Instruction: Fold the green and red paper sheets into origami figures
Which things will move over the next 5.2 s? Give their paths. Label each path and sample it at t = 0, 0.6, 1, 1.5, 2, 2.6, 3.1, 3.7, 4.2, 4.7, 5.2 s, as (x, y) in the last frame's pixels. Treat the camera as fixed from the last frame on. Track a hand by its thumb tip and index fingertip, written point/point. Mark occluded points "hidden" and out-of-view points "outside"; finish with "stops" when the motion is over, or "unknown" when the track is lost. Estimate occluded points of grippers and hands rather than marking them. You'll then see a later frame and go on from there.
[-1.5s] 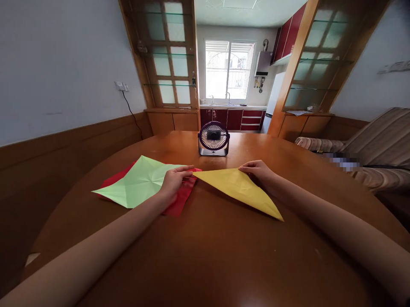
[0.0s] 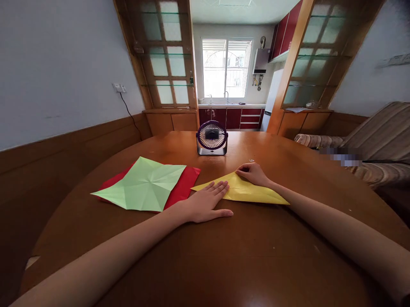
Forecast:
yellow paper sheet: (241, 189) (240, 187) (242, 187) (240, 184) (240, 184) (238, 185) (242, 187) (232, 182) (228, 184) (231, 186) (238, 179)
left hand: (234, 214)/(231, 187) (231, 204)/(227, 180) (239, 217)/(240, 189) (255, 226)/(255, 198) (273, 234)/(275, 209) (291, 247)/(287, 215) (239, 213)/(238, 192) (232, 207)/(233, 191) (206, 192)/(202, 178) (218, 205)/(217, 184) (220, 214)/(216, 188)
right hand: (236, 172)/(236, 174) (240, 170)/(240, 172) (241, 170)/(240, 172) (240, 170)/(240, 172) (240, 170)/(240, 172) (240, 170)/(240, 172) (240, 170)/(240, 172) (234, 195)/(230, 181) (234, 196)/(230, 180) (239, 197)/(230, 183) (223, 193)/(221, 179)

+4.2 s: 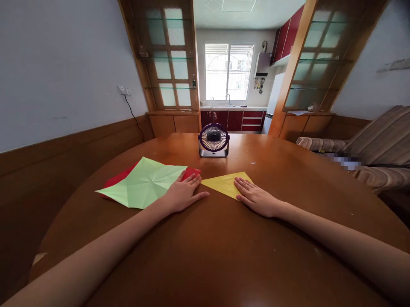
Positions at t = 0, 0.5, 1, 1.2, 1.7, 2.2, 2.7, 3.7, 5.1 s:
yellow paper sheet: (231, 185) (234, 187) (240, 180) (231, 186) (238, 187) (235, 188) (238, 182) (232, 184) (233, 180)
left hand: (209, 193)/(205, 179) (221, 205)/(220, 186) (223, 214)/(219, 189) unknown
right hand: (237, 197)/(232, 182) (242, 198)/(233, 184) (225, 195)/(223, 180) (232, 195)/(233, 178) (243, 193)/(238, 179) (243, 193)/(239, 179) (236, 208)/(223, 194) (251, 204)/(238, 198) (244, 165)/(243, 163)

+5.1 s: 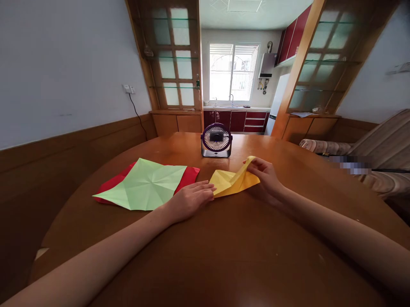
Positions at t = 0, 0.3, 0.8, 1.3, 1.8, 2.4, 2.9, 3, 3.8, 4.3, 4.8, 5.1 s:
yellow paper sheet: (234, 181) (229, 181) (237, 189) (233, 187) (233, 187) (233, 186) (231, 185) stops
left hand: (210, 199)/(215, 197) (212, 205)/(222, 187) (214, 209)/(223, 202) (219, 211)/(223, 207) (218, 209)/(221, 211) (221, 207)/(218, 210) (218, 200)/(212, 206) (217, 199)/(213, 199) (241, 219)/(242, 195) stops
right hand: (245, 167)/(244, 164) (255, 175)/(253, 174) (269, 200)/(259, 199) (251, 223)/(234, 204) (264, 212)/(250, 211) (261, 186)/(263, 193) (248, 177)/(253, 184) (245, 178)/(251, 185) (246, 181)/(247, 179) (249, 191)/(242, 190) stops

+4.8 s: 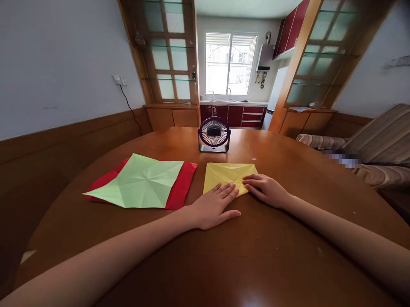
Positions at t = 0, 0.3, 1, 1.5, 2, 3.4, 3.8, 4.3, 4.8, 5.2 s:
right hand: (248, 187)/(241, 187) (247, 186)/(240, 185) (246, 186)/(239, 184) (247, 186)/(238, 183) (246, 186)/(239, 183) (247, 186)/(240, 185) (247, 186)/(241, 185) (248, 175)/(247, 173) (247, 179)/(243, 180) (247, 179)/(243, 179)

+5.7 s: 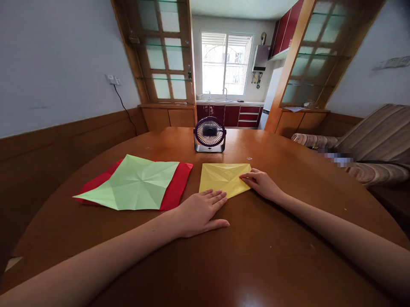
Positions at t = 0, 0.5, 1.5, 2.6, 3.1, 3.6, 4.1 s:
yellow paper sheet: (223, 179) (223, 180) (225, 179) (225, 181) (229, 184) (231, 191) (229, 201)
left hand: (229, 225)/(228, 200) (208, 215)/(217, 210) (220, 207)/(221, 210) (205, 194)/(210, 189) (219, 195)/(220, 181) (227, 200)/(216, 196) (218, 187)/(216, 184)
right hand: (243, 178)/(239, 179) (243, 179)/(239, 180) (243, 179)/(239, 180) (245, 172)/(241, 168) (252, 178)/(246, 186) (246, 196)/(243, 196) (236, 187)/(221, 179)

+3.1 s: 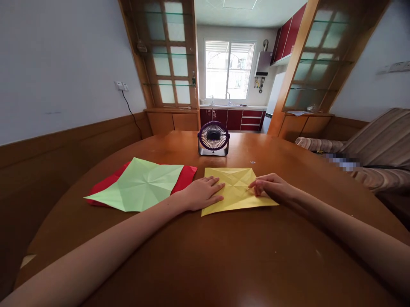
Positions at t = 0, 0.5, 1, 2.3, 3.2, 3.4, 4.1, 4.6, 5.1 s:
yellow paper sheet: (233, 188) (234, 195) (233, 205) (235, 210) (234, 215) (234, 214) (233, 217) stops
left hand: (223, 198)/(224, 185) (231, 204)/(220, 199) (222, 191)/(220, 188) (229, 204)/(225, 187) (223, 203)/(224, 182) (223, 202)/(226, 182) (224, 203)/(224, 185) (224, 204)/(225, 187) (224, 205)/(229, 189)
right hand: (256, 182)/(249, 191) (250, 201)/(247, 200) (240, 191)/(225, 182) (244, 182)/(247, 179) (248, 199)/(239, 190) (243, 189)/(242, 182) (252, 205)/(239, 198) (251, 211)/(239, 202) (251, 215)/(235, 206)

